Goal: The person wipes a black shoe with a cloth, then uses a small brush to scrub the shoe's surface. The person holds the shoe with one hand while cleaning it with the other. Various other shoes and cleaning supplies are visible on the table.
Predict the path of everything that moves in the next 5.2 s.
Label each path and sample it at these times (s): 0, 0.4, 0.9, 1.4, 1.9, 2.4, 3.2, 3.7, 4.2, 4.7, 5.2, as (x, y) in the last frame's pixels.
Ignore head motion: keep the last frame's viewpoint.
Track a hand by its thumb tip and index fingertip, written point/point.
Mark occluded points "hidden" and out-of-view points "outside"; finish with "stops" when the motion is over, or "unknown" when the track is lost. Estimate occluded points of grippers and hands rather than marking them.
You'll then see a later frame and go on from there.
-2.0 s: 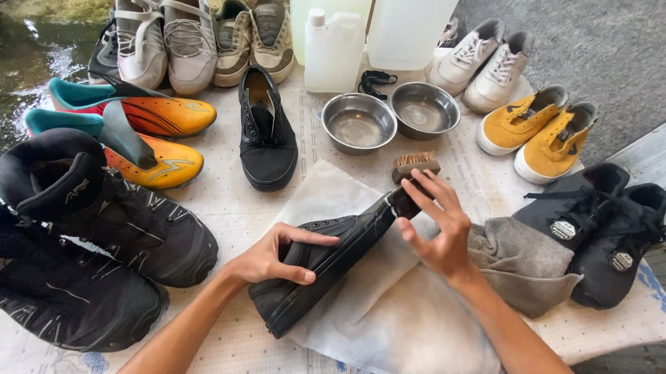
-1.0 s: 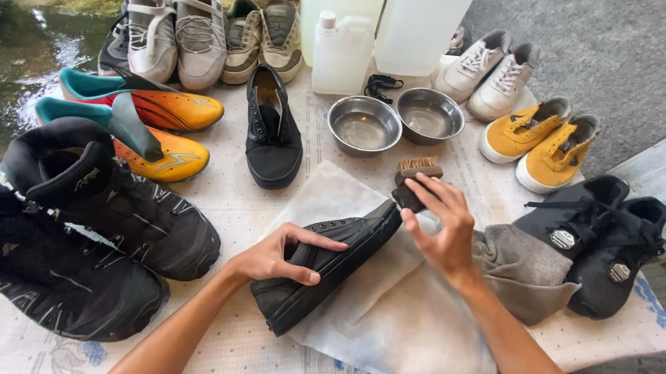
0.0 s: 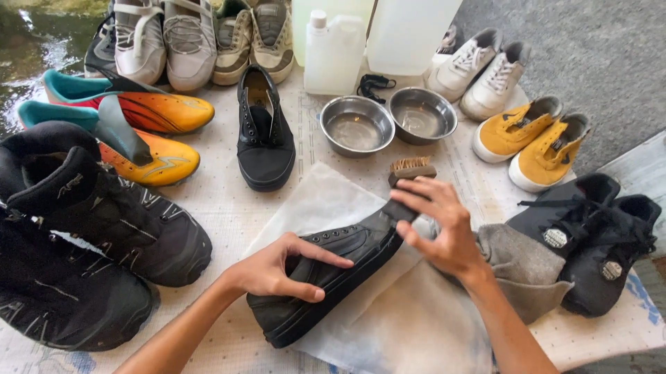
black scrub brush with white bristles: (406, 205) (404, 215) (414, 202) (399, 223) (406, 212) (394, 223) (408, 209) (401, 219) (413, 194) (411, 208) (410, 201)
left hand: (323, 298)/(349, 262) (324, 298)/(350, 264) (326, 298)/(351, 264) (321, 293)/(347, 257) (308, 281)/(332, 242) (308, 280)/(332, 242) (302, 277)/(324, 242) (306, 281)/(330, 243) (308, 281)/(332, 245) (314, 284)/(338, 249) (327, 297)/(353, 263)
right hand: (397, 225)/(392, 196) (397, 238)/(388, 207) (404, 220)/(404, 190) (390, 254)/(386, 213) (387, 232)/(398, 197) (375, 257)/(385, 218) (387, 232)/(404, 199) (385, 246)/(392, 208) (404, 209)/(406, 180) (415, 226)/(399, 192) (415, 210)/(401, 191)

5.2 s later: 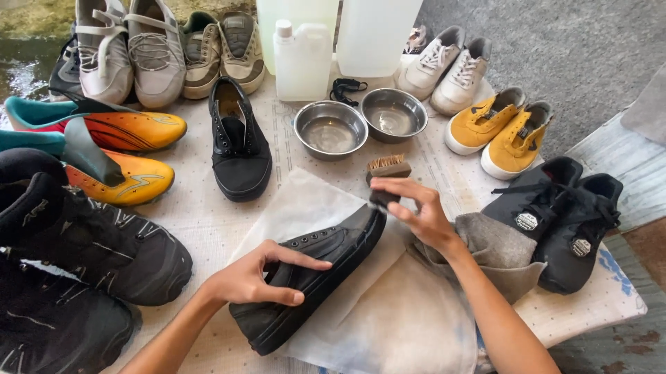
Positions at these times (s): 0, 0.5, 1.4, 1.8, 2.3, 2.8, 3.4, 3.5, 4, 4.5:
black scrub brush with white bristles: (383, 198) (387, 203) (395, 205) (402, 207) (397, 199) (395, 198) (390, 204) (390, 203) (389, 201) (387, 220)
left hand: (306, 300)/(330, 264) (309, 306)/(335, 275) (307, 306)/(333, 277) (300, 298)/(324, 268) (289, 294)/(313, 262) (291, 291)/(314, 259) (292, 286)/(313, 253) (291, 288)/(312, 255) (291, 291)/(314, 257) (297, 298)/(320, 265)
right hand: (388, 207)/(374, 190) (393, 207)/(374, 196) (403, 207)/(378, 197) (418, 210)/(390, 195) (412, 194)/(393, 179) (412, 188)/(400, 178) (389, 215)/(389, 188) (387, 218)/(388, 189) (391, 216)/(390, 190) (386, 239)/(372, 206)

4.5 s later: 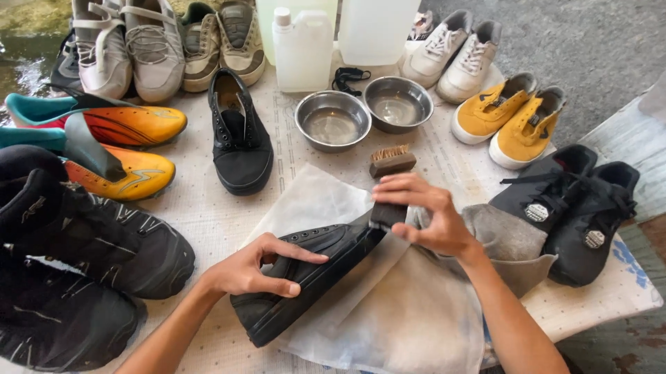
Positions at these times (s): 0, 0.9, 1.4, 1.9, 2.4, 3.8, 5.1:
black scrub brush with white bristles: (388, 213) (385, 224) (385, 220) (396, 212) (377, 230) (372, 235) (389, 210)
left hand: (297, 293)/(321, 259) (295, 293)/(318, 264) (294, 286)/(315, 251) (292, 289)/(315, 254) (294, 288)/(320, 257) (289, 287)/(313, 251) (287, 281)/(309, 244)
right hand: (387, 232)/(373, 199) (376, 248)/(372, 213) (373, 247)/(377, 208) (375, 231)/(388, 197) (360, 253)/(368, 214) (354, 262)/(363, 221) (388, 226)/(386, 193)

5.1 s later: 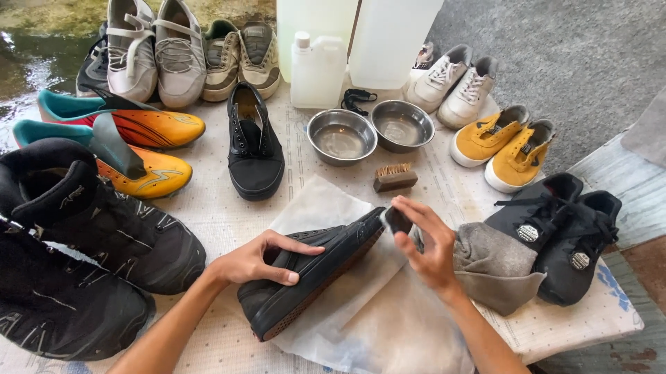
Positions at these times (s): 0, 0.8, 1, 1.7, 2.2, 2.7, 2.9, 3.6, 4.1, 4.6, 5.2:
black scrub brush with white bristles: (396, 220) (400, 204) (396, 201) (401, 206) (407, 208) (405, 211) (398, 208) (396, 203) (398, 206) stops
left hand: (297, 281)/(319, 248) (296, 282)/(318, 249) (300, 285)/(323, 253) (304, 287)/(328, 256) (309, 289)/(333, 260) (300, 285)/(322, 253) (298, 282)/(320, 250) (299, 281)/(320, 249) (300, 284)/(321, 250) (302, 287)/(323, 255) (295, 284)/(315, 255)
right hand: (395, 234)/(394, 205) (420, 195)/(409, 191) (410, 190)/(398, 187) (412, 200)/(386, 194) (424, 199)/(391, 195) (413, 216)/(395, 194) (403, 210)/(398, 193) (392, 215)/(399, 192) (401, 209)/(397, 192) (420, 200)/(407, 190) (413, 200)/(404, 189)

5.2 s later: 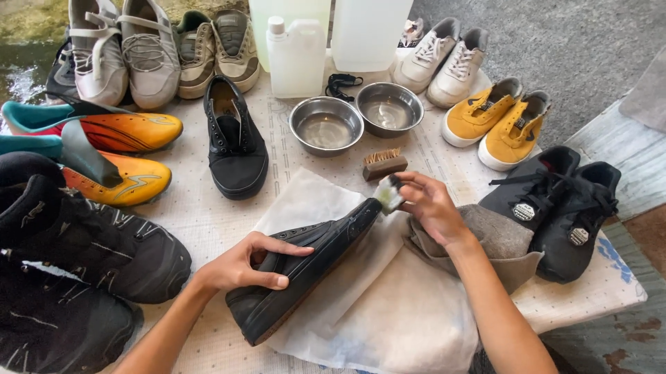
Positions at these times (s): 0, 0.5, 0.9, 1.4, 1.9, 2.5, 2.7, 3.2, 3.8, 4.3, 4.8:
black low-top canvas sneaker: (302, 267) (301, 269) (303, 269) (306, 274) (308, 279) stops
black scrub brush with white bristles: (389, 193) (389, 194) (387, 196) (397, 205) (402, 221) (396, 230) (397, 238) (408, 218) (398, 207) (392, 206) (398, 206)
left hand: (283, 283)/(303, 251) (287, 285)/(307, 249) (287, 288)/(308, 255) (302, 296)/(325, 262) (308, 307)/(333, 275) (315, 311)/(340, 285) (314, 312)/(340, 286) (314, 312)/(340, 284) (314, 312)/(340, 286) (315, 315)/(341, 288) (308, 310)/(335, 283)
right hand: (400, 186)/(392, 175) (401, 185)/(391, 176) (391, 201)/(381, 180) (403, 222)/(385, 193) (409, 240)/(385, 212) (393, 246)/(380, 219) (393, 256)/(379, 227) (408, 235)/(393, 207) (409, 220)/(385, 202) (406, 207)/(377, 206) (416, 207)/(386, 198)

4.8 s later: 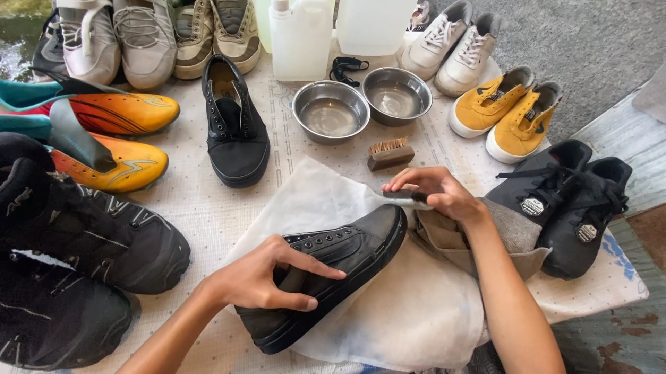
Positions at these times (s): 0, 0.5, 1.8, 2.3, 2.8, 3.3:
black low-top canvas sneaker: (319, 275) (318, 272) (306, 262) stops
black scrub brush with white bristles: (407, 198) (397, 192) (385, 183) (439, 153) (437, 159) (431, 150)
left hand: (315, 306)/(343, 277) (312, 295)/(337, 263) (290, 285)/(311, 252) (292, 282)/(313, 246) stops
right hand: (427, 200)/(394, 190) (409, 202)/(388, 179) (392, 172)/(388, 163) (476, 136)/(449, 139) (489, 142)/(465, 152) (466, 148)/(484, 128)

